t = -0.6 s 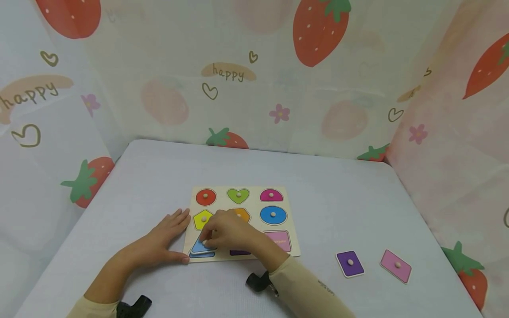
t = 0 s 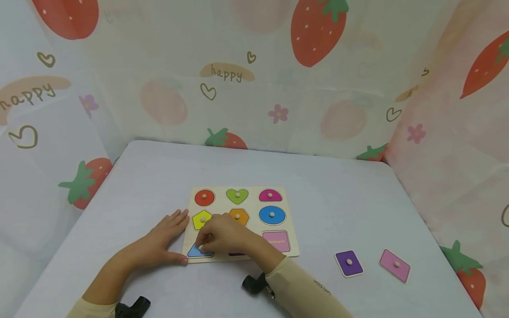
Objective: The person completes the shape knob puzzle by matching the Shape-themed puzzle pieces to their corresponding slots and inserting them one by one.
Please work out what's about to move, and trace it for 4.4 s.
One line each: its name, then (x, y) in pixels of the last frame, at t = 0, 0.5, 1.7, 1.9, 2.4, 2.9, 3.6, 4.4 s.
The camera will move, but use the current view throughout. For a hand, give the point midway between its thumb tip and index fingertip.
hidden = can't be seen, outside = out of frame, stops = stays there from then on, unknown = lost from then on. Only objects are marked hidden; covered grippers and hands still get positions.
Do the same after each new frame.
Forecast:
right hand: (200, 243) (201, 242) (271, 223) (284, 224) (313, 233) (331, 246) (340, 257) (339, 257)

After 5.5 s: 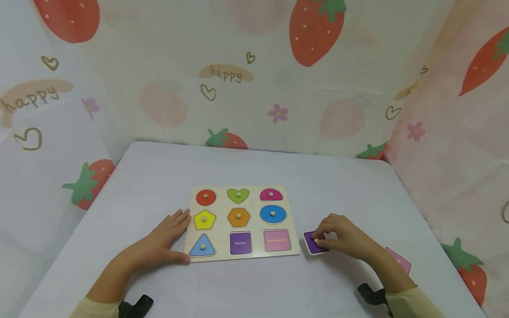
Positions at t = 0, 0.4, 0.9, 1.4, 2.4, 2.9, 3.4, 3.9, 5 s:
purple square puzzle piece: (317, 242) (295, 237) (271, 236) (251, 237) (240, 241) stops
right hand: (307, 235) (288, 231) (265, 231) (247, 231) (235, 235) (236, 237) (236, 236) (235, 237) (261, 224)

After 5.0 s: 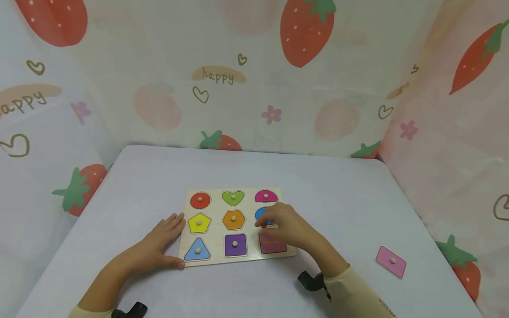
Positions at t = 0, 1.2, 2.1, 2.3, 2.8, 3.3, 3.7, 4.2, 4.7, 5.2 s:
pink rectangle puzzle piece: (391, 261) (391, 261) (391, 261) (391, 261) (391, 261) (390, 261) (389, 258) (376, 246) (354, 235) (329, 227)
right hand: (256, 225) (337, 223) (370, 237) (372, 240) (371, 248) (376, 253) (377, 251) (365, 240) (344, 230) (322, 223)

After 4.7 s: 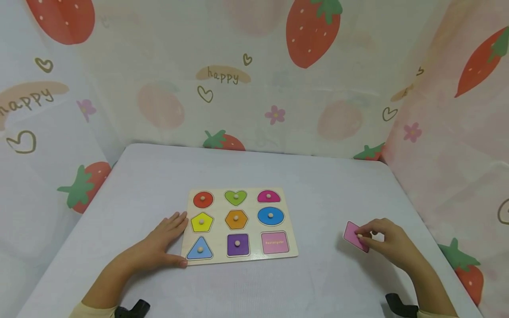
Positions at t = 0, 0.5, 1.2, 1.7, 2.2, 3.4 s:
pink rectangle puzzle piece: (357, 237) (332, 228) (299, 226) (283, 233) (276, 238) (274, 241)
right hand: (347, 231) (325, 224) (293, 222) (278, 228) (271, 232) (267, 237)

